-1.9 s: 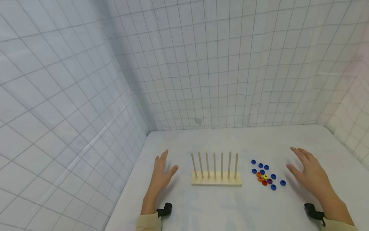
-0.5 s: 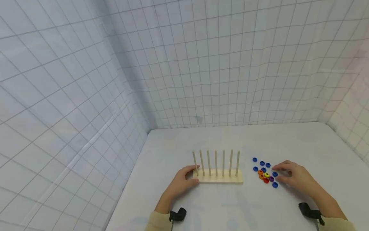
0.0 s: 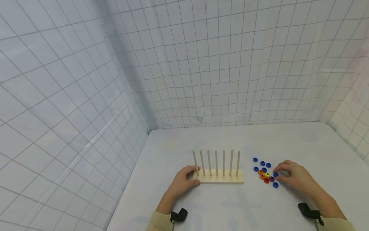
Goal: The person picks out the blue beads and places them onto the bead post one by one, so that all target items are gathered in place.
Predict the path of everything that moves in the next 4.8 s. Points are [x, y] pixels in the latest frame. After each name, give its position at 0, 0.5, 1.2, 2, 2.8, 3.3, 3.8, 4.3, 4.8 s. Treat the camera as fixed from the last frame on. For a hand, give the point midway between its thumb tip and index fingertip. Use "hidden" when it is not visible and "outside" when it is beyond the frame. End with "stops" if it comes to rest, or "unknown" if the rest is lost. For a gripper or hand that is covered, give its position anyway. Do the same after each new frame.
blue bead: [276, 175] [276, 175] [277, 172] [279, 168] [274, 161] [268, 159] [264, 156] [256, 153] [251, 150]
right hand: [268, 176] [268, 177] [269, 173] [270, 170] [266, 162] [260, 160] [256, 157] [249, 154] [243, 152]

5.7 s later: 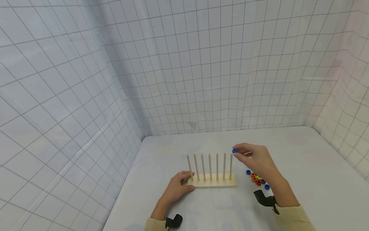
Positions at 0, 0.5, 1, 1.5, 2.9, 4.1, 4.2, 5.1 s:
blue bead: [235, 151] [232, 151] [231, 153] [231, 155] [230, 160] [231, 163] [231, 163] [230, 167]
right hand: [227, 152] [224, 153] [224, 155] [224, 156] [224, 160] [224, 163] [224, 164] [224, 167]

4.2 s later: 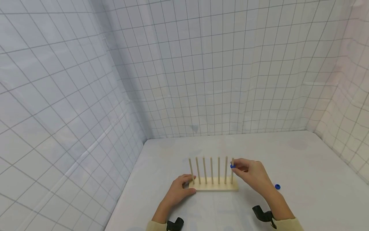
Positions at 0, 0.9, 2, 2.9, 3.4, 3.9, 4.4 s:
blue bead: [232, 166] [232, 170] [232, 172] [232, 175] [232, 177] [232, 179] [231, 181]
right hand: [225, 167] [225, 170] [226, 173] [225, 175] [225, 177] [225, 179] [225, 182]

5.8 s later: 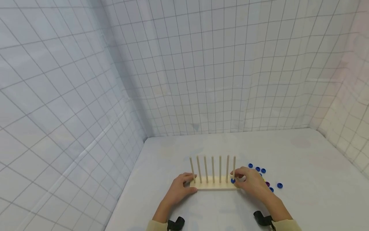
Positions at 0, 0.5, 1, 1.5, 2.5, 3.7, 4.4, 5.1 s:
right hand: [226, 179] [229, 177] [233, 174] [236, 173] [240, 173] [243, 176] [242, 174] [240, 173]

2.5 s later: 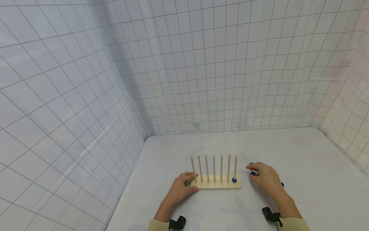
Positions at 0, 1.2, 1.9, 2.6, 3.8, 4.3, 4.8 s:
blue bead: [253, 174] [252, 175] [251, 173] [249, 171] [246, 164] [247, 160] [248, 157]
right hand: [242, 172] [244, 176] [243, 173] [241, 172] [238, 165] [238, 162] [238, 158]

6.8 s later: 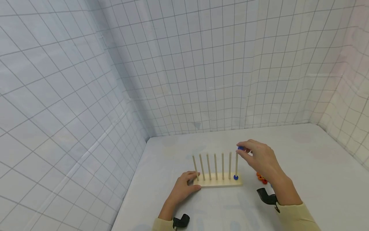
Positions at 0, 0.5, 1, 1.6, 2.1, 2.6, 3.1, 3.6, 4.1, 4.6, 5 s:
blue bead: [241, 148] [239, 150] [238, 150] [237, 152] [237, 153] [237, 155] [237, 155] [237, 158] [236, 159] [237, 160] [237, 162]
right hand: [231, 150] [229, 151] [228, 152] [227, 153] [228, 154] [227, 156] [227, 157] [228, 159] [228, 161] stops

